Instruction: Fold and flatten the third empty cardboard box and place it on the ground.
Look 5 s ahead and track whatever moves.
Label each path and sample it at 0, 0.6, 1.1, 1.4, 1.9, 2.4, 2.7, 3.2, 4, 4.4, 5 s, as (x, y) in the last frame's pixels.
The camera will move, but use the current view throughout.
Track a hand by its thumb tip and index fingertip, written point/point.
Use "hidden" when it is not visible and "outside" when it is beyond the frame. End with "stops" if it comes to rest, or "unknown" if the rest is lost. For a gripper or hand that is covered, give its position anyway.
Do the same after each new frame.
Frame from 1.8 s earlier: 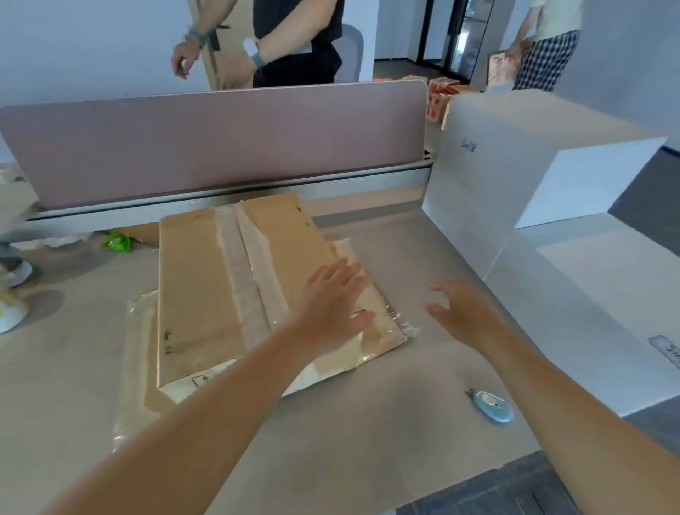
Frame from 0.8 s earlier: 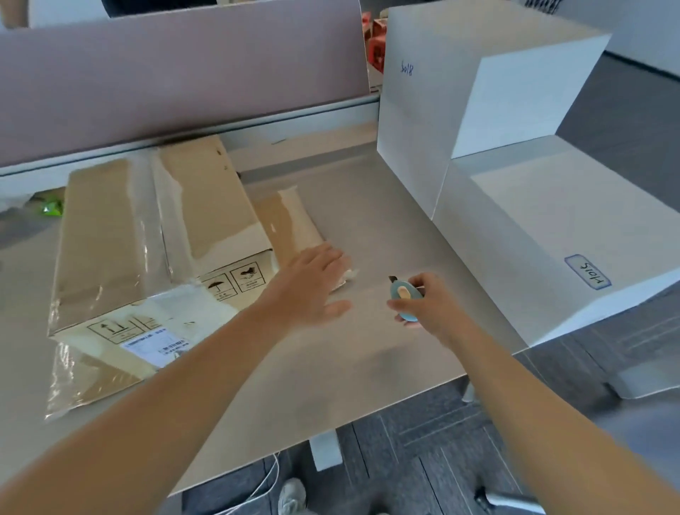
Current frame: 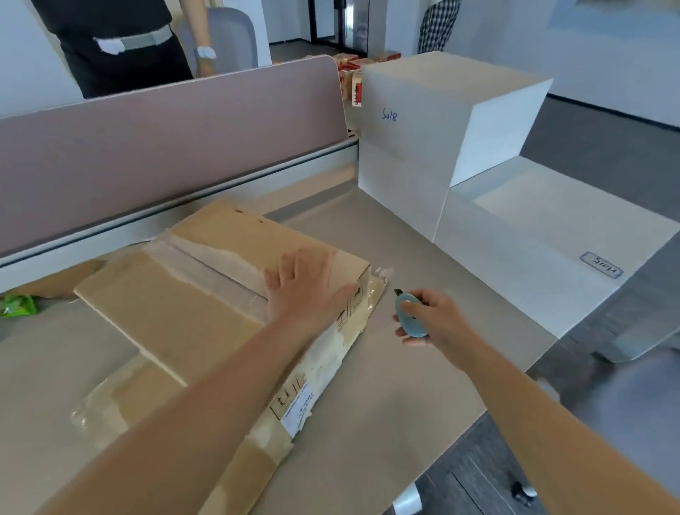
brown cardboard box: (228, 313) (253, 313) (253, 313) (267, 316) (268, 319) (266, 319) (268, 319) (266, 317) (315, 335) (340, 322) (342, 327)
small blue box cutter: (410, 314) (407, 302) (403, 293) (413, 287) (417, 303) (418, 309) (419, 312) (420, 322) (414, 261) (236, 282) (180, 307)
left hand: (353, 280)/(329, 247) (378, 269)/(366, 241) (375, 294)/(373, 255) (383, 287)/(380, 252) (385, 287)/(379, 252) (384, 289)/(378, 255) (385, 290)/(380, 256) (385, 288)/(380, 255) (348, 260)/(326, 230) (206, 328)/(186, 277) (214, 341)/(209, 277)
right hand: (398, 302)/(396, 302) (398, 286)/(399, 279) (398, 279)/(387, 274) (408, 273)/(398, 272) (411, 289)/(401, 289) (410, 292)/(403, 292) (411, 297)/(403, 297) (410, 303)/(405, 304) (396, 253)/(389, 239) (240, 285)/(235, 276) (200, 306)/(189, 302)

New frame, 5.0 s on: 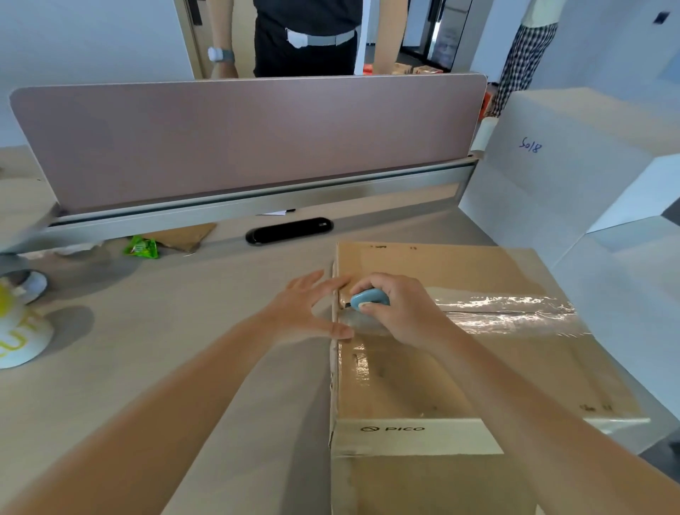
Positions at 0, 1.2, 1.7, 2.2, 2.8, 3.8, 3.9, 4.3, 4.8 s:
brown cardboard box: (462, 350) (463, 352) (459, 344) (441, 340) (438, 325) (447, 326) (451, 323) (450, 323) (445, 325)
small blue box cutter: (369, 299) (417, 300) (412, 296) (495, 296) (486, 288) (556, 298) (563, 299) (576, 304) (608, 302)
left hand: (353, 333)/(349, 269) (359, 338)/(352, 268) (411, 330)/(386, 264) (410, 318)/(386, 254) (489, 321)/(452, 256) (545, 333)/(496, 269) (559, 335)/(497, 269) (556, 331)/(492, 271) (534, 315)/(484, 267)
right hand: (357, 298)/(345, 292) (415, 302)/(399, 290) (411, 292)/(394, 283) (500, 296)/(478, 291) (492, 287)/(472, 277) (566, 292)/(545, 287) (574, 293)/(554, 288) (575, 302)/(564, 295) (585, 297)/(611, 294)

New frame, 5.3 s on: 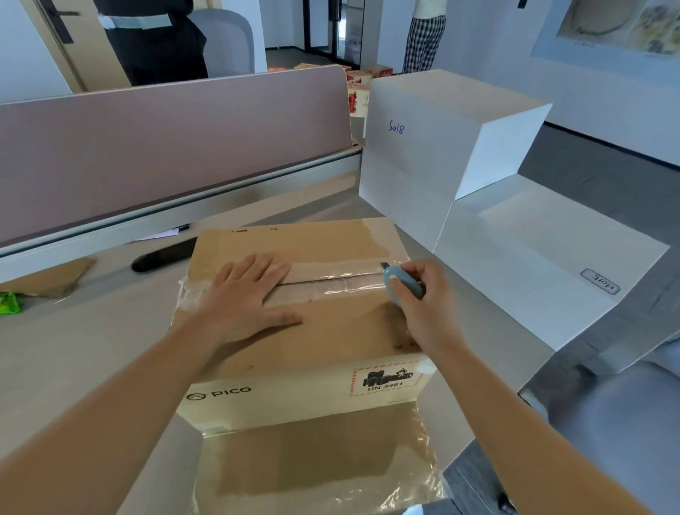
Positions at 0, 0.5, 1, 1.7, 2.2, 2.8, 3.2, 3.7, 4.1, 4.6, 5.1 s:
brown cardboard box: (306, 329) (274, 363) (275, 357) (312, 349) (314, 338) (341, 328) (345, 326) (341, 329) (319, 327) (310, 329) (306, 327)
small blue box cutter: (403, 282) (355, 309) (352, 287) (421, 325) (480, 299) (488, 342) (499, 336) (495, 336) (464, 329) (459, 334) (455, 350)
left hand: (304, 316)/(290, 256) (314, 353)/(270, 276) (302, 347)/(267, 279) (366, 377)/(348, 284) (402, 303)/(350, 260) (451, 307)/(432, 263) (456, 304)/(433, 261) (455, 304)/(433, 260) (434, 306)/(404, 260) (425, 305)/(401, 260) (423, 303)/(402, 259)
right hand: (389, 273)/(397, 268) (343, 296)/(352, 289) (337, 276)/(348, 268) (405, 306)/(413, 303) (463, 283)/(479, 282) (476, 322)/(481, 316) (482, 318)/(490, 312) (481, 318)/(480, 310) (454, 317)/(449, 314) (447, 319)/(444, 315) (442, 332)/(436, 331)

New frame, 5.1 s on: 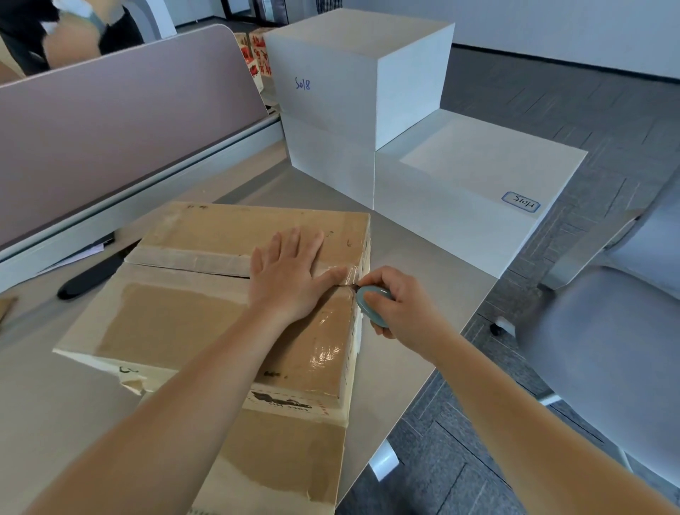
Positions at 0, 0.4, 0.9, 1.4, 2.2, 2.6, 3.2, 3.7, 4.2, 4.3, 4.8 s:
brown cardboard box: (228, 316) (227, 316) (226, 316) (226, 316) (202, 299) (216, 295) (244, 306) (253, 316) (203, 355) (189, 361) (159, 389)
small blue box cutter: (373, 304) (374, 304) (372, 308) (370, 314) (340, 323) (399, 292) (410, 310) stops
left hand: (344, 264)/(320, 223) (344, 263)/(319, 223) (345, 263)/(320, 222) (344, 264)/(321, 224) (323, 259)/(305, 221) (318, 255)/(303, 215) (311, 251)/(269, 233) (334, 312)/(259, 272) (223, 405)/(160, 366) (180, 404)/(132, 376) (68, 502)/(88, 428)
right hand: (364, 289)/(356, 289) (367, 290)/(359, 288) (366, 293)/(355, 294) (362, 298)/(355, 297) (332, 308)/(323, 300) (391, 283)/(393, 274) (392, 288)/(398, 275) (323, 287)/(313, 237) (253, 358)/(249, 310) (237, 361)/(236, 314) (287, 353)/(238, 343)

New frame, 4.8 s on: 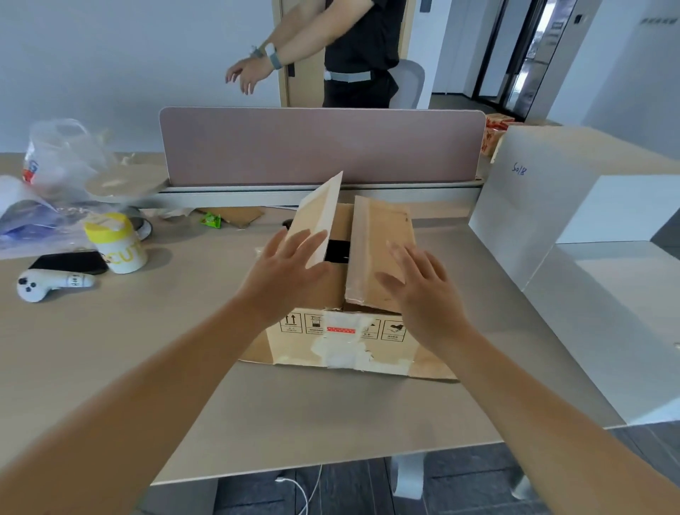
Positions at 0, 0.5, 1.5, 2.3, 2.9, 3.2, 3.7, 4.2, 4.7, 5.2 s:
brown cardboard box: (342, 287) (336, 287) (348, 277) (339, 269) (345, 282) (349, 304) (355, 305) (342, 283) (334, 279) (336, 264)
left hand: (278, 307)/(307, 280) (308, 281)/(293, 225) (307, 287)/(272, 278) (342, 277)/(310, 247) (334, 258)/(304, 221) (330, 314)/(303, 339) (346, 404)/(319, 370) (321, 273)/(300, 255) (325, 243)/(311, 222) (316, 205)/(303, 179)
right hand: (413, 321)/(392, 294) (374, 308)/(387, 273) (388, 287)/(428, 274) (348, 273)/(363, 253) (381, 244)/(387, 235) (392, 304)/(422, 335) (396, 396)/(396, 371) (367, 262)/(367, 249) (368, 228)/(368, 219) (361, 193)/(370, 166)

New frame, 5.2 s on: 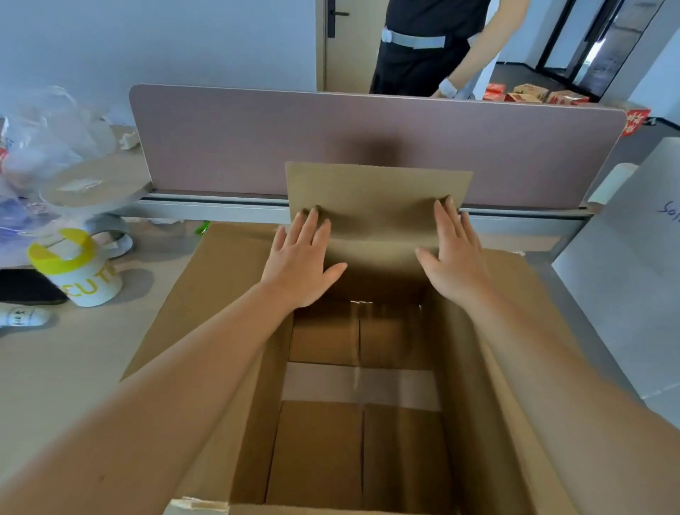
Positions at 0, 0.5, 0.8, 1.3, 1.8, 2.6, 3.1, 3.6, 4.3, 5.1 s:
brown cardboard box: (367, 356) (362, 364) (365, 385) (380, 430) outside (385, 417) (420, 460) (480, 513) outside (335, 512)
left hand: (345, 256)/(328, 210) (347, 260)/(326, 226) (358, 327)/(341, 266) outside/(319, 469) outside (270, 440)/(240, 437) (451, 495)/(287, 321) outside/(481, 479) outside outside/(277, 484)
right hand: (417, 241)/(435, 197) (407, 263)/(423, 232) (411, 322)/(427, 281) outside/(446, 493) outside (487, 502)/outside (577, 472)/(586, 468) outside outside outside/(465, 485)

